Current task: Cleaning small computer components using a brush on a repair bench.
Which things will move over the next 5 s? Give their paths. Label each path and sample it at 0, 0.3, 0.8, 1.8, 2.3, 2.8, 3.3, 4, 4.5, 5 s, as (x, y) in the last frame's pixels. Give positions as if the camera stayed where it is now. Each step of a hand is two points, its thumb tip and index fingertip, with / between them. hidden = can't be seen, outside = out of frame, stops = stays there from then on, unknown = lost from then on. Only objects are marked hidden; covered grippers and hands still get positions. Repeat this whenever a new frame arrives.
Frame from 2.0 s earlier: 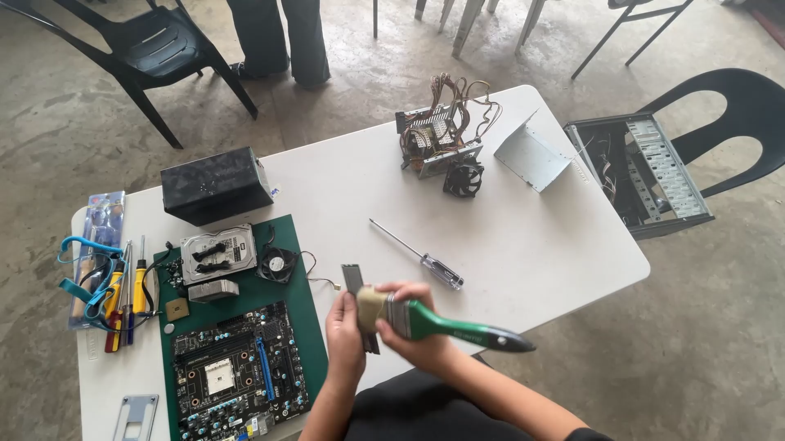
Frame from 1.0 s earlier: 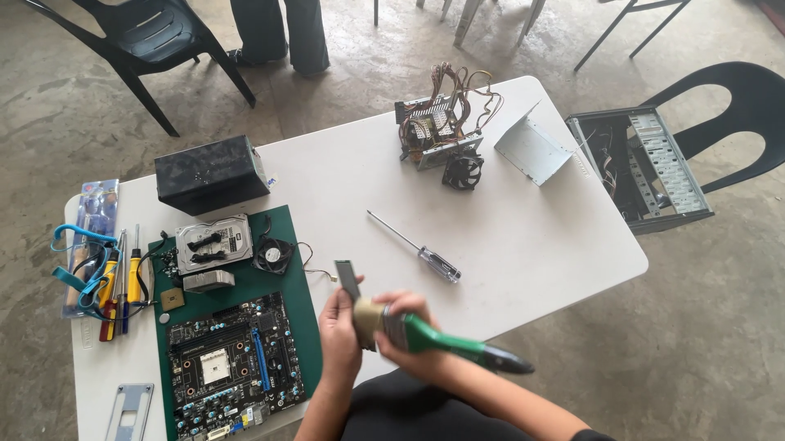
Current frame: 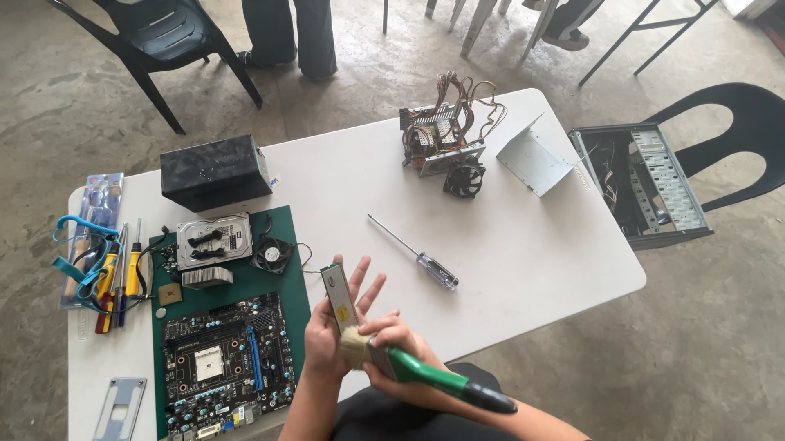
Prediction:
green-handled paintbrush: (420, 371) (426, 331) (425, 327) (432, 341) (437, 342) (464, 338) (460, 317) (447, 333) (434, 342) (432, 320)
grey RAM stick: (342, 309) (359, 323) (355, 322) (358, 318) (359, 327) (329, 296) (377, 331) (372, 324) (344, 319) (360, 321)
left hand: (332, 293)/(339, 256) (351, 300)/(361, 268) (344, 302)/(350, 271) (343, 300)/(360, 271) (348, 310)/(361, 281) (302, 278)/(329, 259) (372, 299)/(388, 293) (369, 292)/(385, 282) (311, 301)/(320, 269) (323, 303)/(344, 269)
right hand: (368, 364)/(377, 347) (367, 315)/(383, 297) (367, 320)/(380, 300) (374, 340)/(389, 320) (381, 337)/(395, 317) (411, 330)/(425, 312) (403, 313)/(422, 296) (392, 334)/(406, 314) (382, 349)/(394, 328) (380, 328)/(392, 307)

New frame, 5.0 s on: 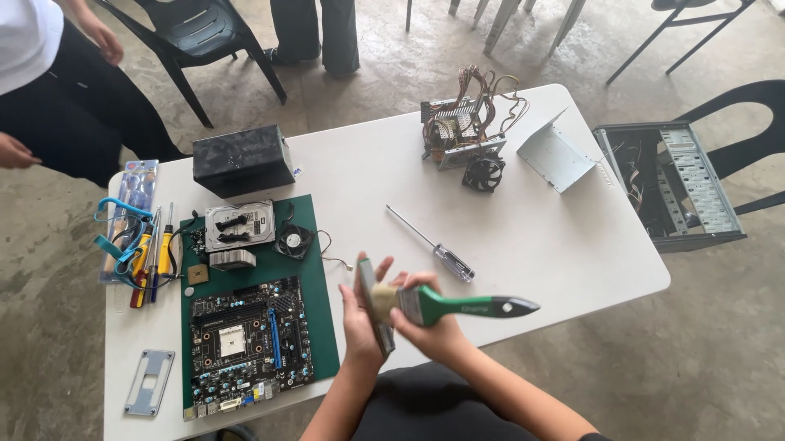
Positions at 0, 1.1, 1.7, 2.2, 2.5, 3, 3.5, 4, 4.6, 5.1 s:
green-handled paintbrush: (446, 305) (443, 315) (458, 289) (479, 299) (454, 341) (453, 339) (453, 326) (436, 337) (445, 321) (461, 347)
grey RAM stick: (375, 305) (370, 300) (390, 311) (399, 311) (372, 297) (380, 290) (377, 294) (362, 290) (377, 293) (355, 283)
left hand: (341, 285)/(361, 255) (354, 273)/(360, 251) (376, 259)/(408, 267) (382, 284)/(390, 254) (356, 275)/(362, 246) (363, 269)/(373, 244) (362, 272)/(366, 245) (344, 268)/(348, 238) (365, 272)/(368, 241) (333, 258)/(354, 242)
right hand: (395, 311)/(408, 291) (390, 329)/(401, 304) (396, 284)/(414, 264) (414, 279)/(437, 266) (398, 338)/(413, 318) (399, 335)/(410, 316) (393, 325)/(410, 304) (386, 338)/(394, 319) (388, 315)/(400, 298) (399, 341)/(411, 322)

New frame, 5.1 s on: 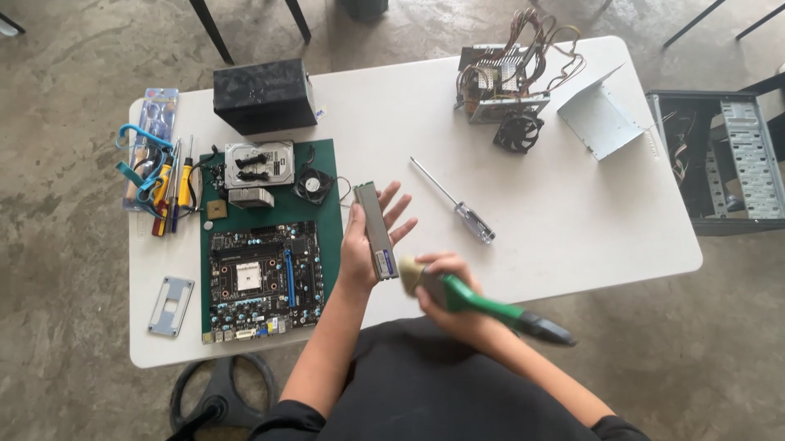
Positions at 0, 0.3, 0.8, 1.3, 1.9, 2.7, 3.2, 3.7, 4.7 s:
green-handled paintbrush: (478, 304) (505, 268) (491, 263) (492, 295) (528, 284) (449, 328) (457, 306) (480, 266) (442, 268)
grey RAM stick: (375, 230) (409, 239) (398, 242) (381, 230) (399, 243) (385, 252) (382, 254) (398, 258) (382, 249)
left hand: (355, 203)/(378, 189) (400, 211)/(417, 202) (386, 211)/(408, 195) (366, 198)/(384, 177) (365, 210)/(402, 207) (386, 210)/(408, 177) (387, 217)/(408, 187) (399, 213)/(424, 191) (382, 211)/(403, 190)
right hand: (416, 291)/(431, 274) (434, 247)/(460, 234) (421, 254)/(442, 236) (423, 288)/(439, 269) (453, 266)/(481, 254) (404, 312)/(408, 297) (409, 298)/(417, 280) (421, 263)/(440, 244) (406, 281)/(406, 261)

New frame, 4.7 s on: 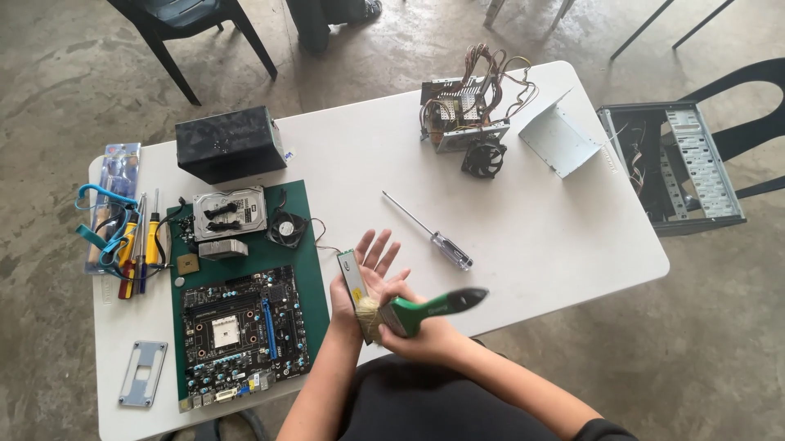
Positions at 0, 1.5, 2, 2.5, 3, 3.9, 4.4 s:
green-handled paintbrush: (417, 311) (425, 266) (424, 277) (410, 287) (423, 293) (463, 259) (432, 275)
grey RAM stick: (357, 294) (374, 308) (370, 308) (348, 297) (342, 278) (392, 269) (352, 296)
left hand: (354, 256)/(373, 232) (357, 265)/(372, 243) (368, 268)/(381, 248) (324, 256)/(353, 239) (314, 250)/(324, 229) (359, 240)/(368, 214) (337, 253)/(346, 227)
right hand: (383, 328)/(381, 308) (380, 275)/(388, 256) (375, 284)/(386, 264) (365, 302)/(370, 275) (372, 299)/(377, 283) (406, 269)/(408, 248) (374, 290)/(376, 271)

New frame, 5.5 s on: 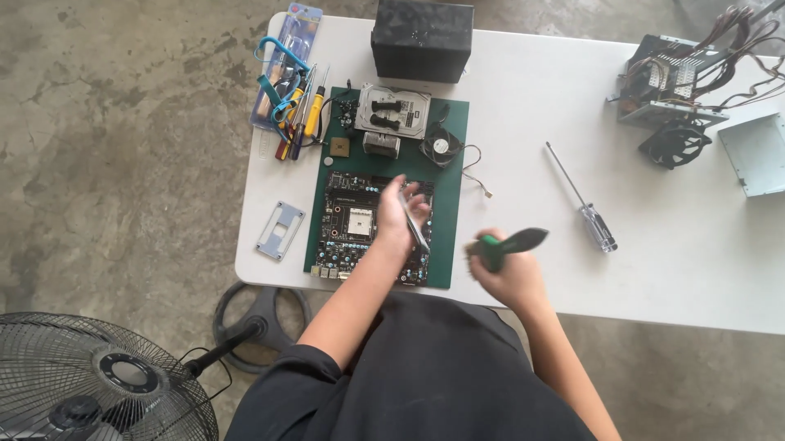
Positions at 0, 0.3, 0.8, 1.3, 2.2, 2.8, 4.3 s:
green-handled paintbrush: (503, 247) (570, 263) (567, 275) (566, 277) (568, 279) (567, 269) (579, 260)
grey RAM stick: (413, 223) (378, 165) (364, 164) (378, 161) (383, 164) stops
small black plastic bracket: (385, 121) (385, 121) (385, 121) (385, 121) (429, 140) (464, 156) hidden
left hand: (399, 176)/(403, 175) (374, 143)/(357, 119) (344, 161)/(340, 154) (361, 157)/(354, 152) (385, 132)/(392, 122) (479, 171)/(477, 150) (508, 201)/(514, 196)
right hand: (471, 264)/(477, 240) (542, 249)/(537, 244) (539, 255)/(542, 252) (538, 255)/(542, 255) (540, 257)/(553, 260) (556, 254)/(560, 253) (543, 244)/(558, 231)

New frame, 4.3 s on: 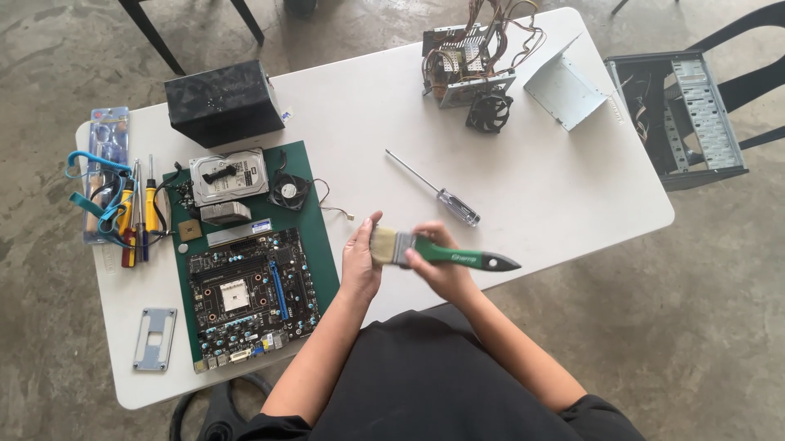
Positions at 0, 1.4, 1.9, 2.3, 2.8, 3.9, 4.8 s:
green-handled paintbrush: (442, 254) (432, 263) (430, 273) (436, 262) (453, 265) (437, 270) (438, 262)
left hand: (369, 221)/(376, 213) (367, 233)/(379, 228) (371, 235)/(380, 231) (370, 232)/(380, 230) (348, 215)/(370, 201) (378, 238)/(369, 206) (362, 231)/(376, 219)
right hand: (405, 252)/(413, 234) (398, 262)/(398, 248) (394, 274)/(393, 259) (404, 253)/(405, 239) (422, 251)/(425, 238) (406, 257)/(401, 248) (410, 247)/(410, 238)

